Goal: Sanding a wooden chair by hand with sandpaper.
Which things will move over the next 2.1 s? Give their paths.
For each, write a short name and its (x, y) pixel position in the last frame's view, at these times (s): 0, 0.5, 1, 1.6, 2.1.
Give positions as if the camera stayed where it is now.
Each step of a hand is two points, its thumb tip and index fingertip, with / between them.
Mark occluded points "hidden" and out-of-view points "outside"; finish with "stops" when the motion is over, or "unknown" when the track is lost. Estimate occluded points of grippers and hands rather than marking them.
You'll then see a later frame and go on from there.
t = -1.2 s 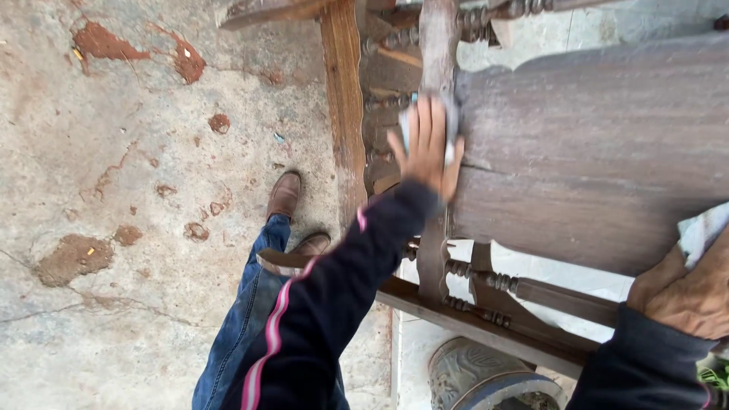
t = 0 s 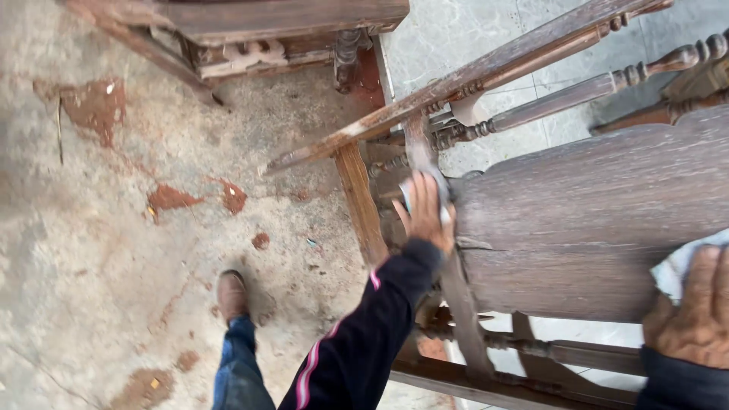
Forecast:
gray sandpaper piece: (426, 196) (416, 135) (426, 153) (534, 139) (555, 151)
pale blue-white sandpaper piece: hidden hidden (673, 254) (441, 311) (467, 363)
left hand: (452, 208)/(427, 176) (431, 158)/(416, 122) (433, 173)/(418, 140) (531, 122)/(564, 138) (544, 149)/(570, 154)

